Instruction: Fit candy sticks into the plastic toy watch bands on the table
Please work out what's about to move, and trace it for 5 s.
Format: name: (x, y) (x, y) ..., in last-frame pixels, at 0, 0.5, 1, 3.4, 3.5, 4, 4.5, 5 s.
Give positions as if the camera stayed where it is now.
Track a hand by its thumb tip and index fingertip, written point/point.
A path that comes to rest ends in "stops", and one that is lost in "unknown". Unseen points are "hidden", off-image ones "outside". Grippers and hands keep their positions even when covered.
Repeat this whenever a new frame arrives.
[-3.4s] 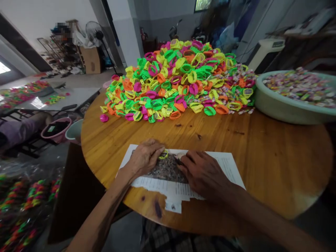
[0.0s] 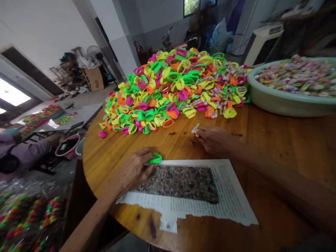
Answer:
green toy watch band: (155, 159) (157, 153) (150, 161) hidden (88, 196) hidden hidden hidden
yellow toy watch band: hidden hidden hidden hidden hidden hidden (126, 151) (142, 164)
wrapped candy stick: (196, 130) (195, 129) hidden (193, 129) (193, 129) (194, 131) (155, 177) (155, 172)
left hand: (157, 162)/(161, 159) (157, 157)/(162, 148) (152, 165)/(154, 157) unknown
right hand: (201, 138)/(200, 139) (216, 133)/(211, 130) unknown

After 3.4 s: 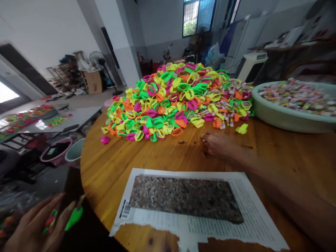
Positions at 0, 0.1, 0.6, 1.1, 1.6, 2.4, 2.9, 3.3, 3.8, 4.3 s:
yellow toy watch band: hidden hidden hidden (137, 159) (155, 175) (167, 177) (169, 176) (172, 174) (89, 230) hidden
pink toy watch band: hidden hidden hidden (142, 167) (140, 160) stops
yellow toy watch band: (242, 129) (242, 129) (242, 129) (242, 129) (242, 129) (242, 129) (242, 129) (242, 129) (242, 129) (231, 136)
wrapped candy stick: (203, 138) (203, 138) (204, 141) (169, 190) (169, 185) (180, 181) (178, 179) (176, 177) (112, 222) hidden
right hand: (208, 145)/(205, 144) (207, 143)/(206, 144) (211, 147)/(210, 145) (187, 200)/(174, 197) (179, 196)/(177, 194) (189, 191)/(185, 191) (193, 195)/(185, 196) (186, 196)/(185, 200) (242, 137)/(246, 132) (228, 132)/(231, 144)

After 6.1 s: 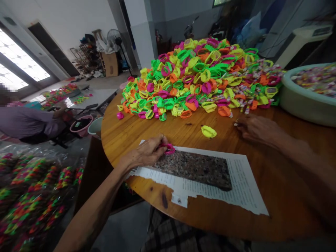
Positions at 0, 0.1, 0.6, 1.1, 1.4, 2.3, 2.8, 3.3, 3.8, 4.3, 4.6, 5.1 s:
pink toy watch band: (170, 149) (170, 147) (168, 144) (171, 139) (169, 144) (169, 147) (169, 148) (170, 148) (171, 145) (151, 141) hidden hidden
yellow toy watch band: (208, 131) (208, 131) (208, 131) (208, 131) (208, 131) (208, 131) (208, 131) (208, 131) (208, 131) (208, 131) (208, 130) (183, 145)
wrapped candy stick: (236, 125) (239, 124) (220, 138) (194, 157) (192, 161) (186, 156) (180, 153) (180, 152) (180, 150) (165, 147) hidden hidden
left hand: (167, 150)/(168, 146) (171, 154)/(176, 142) (171, 147)/(177, 140) (177, 142)/(178, 136) (174, 144)/(173, 133) (168, 152)/(173, 144) (172, 153)/(176, 146) (172, 153)/(176, 146) (170, 151)/(175, 144) (158, 150)/(162, 142) unknown

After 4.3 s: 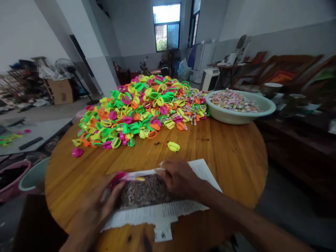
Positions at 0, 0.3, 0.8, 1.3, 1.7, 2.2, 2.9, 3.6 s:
yellow toy watch band: (173, 146) (172, 146) (155, 169) (155, 170) (143, 173) (142, 176) stops
wrapped candy stick: hidden hidden hidden (185, 127) (181, 142) (152, 180) (151, 180) (149, 181)
right hand: (162, 171)/(165, 174) (176, 149)/(178, 150) (163, 182)/(165, 177) (186, 130)/(187, 129) (181, 146)/(184, 149) (157, 183)/(157, 186) (157, 188)/(155, 192) (155, 198)/(153, 196)

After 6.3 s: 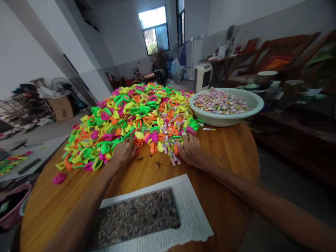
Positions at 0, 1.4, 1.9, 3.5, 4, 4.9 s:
yellow toy watch band: hidden (171, 152) hidden (132, 199) (132, 197) hidden
pink toy watch band: (191, 131) (195, 138) (195, 138) (195, 138) (195, 138) (181, 149)
wrapped candy stick: (209, 129) hidden (203, 141) (135, 205) (135, 202) hidden
left hand: (137, 146)/(134, 139) (145, 161)/(147, 161) (174, 152)/(171, 153) (128, 208)/(133, 207) (127, 207)/(132, 205) (102, 230)/(103, 212)

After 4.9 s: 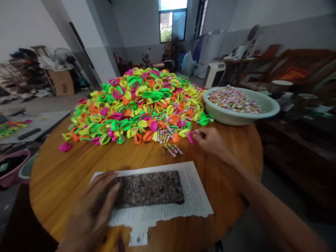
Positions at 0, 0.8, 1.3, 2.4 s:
pink toy watch band: (190, 137) (142, 173) (138, 175) (139, 177)
wrapped candy stick: hidden (180, 149) (157, 178) (150, 176)
left hand: (116, 192)/(117, 177) (144, 178)/(149, 169) (139, 180)/(146, 169) (139, 180)/(145, 170)
right hand: (192, 134)/(195, 141) (183, 153)/(183, 154) (164, 195)/(156, 194) (151, 183)/(151, 188)

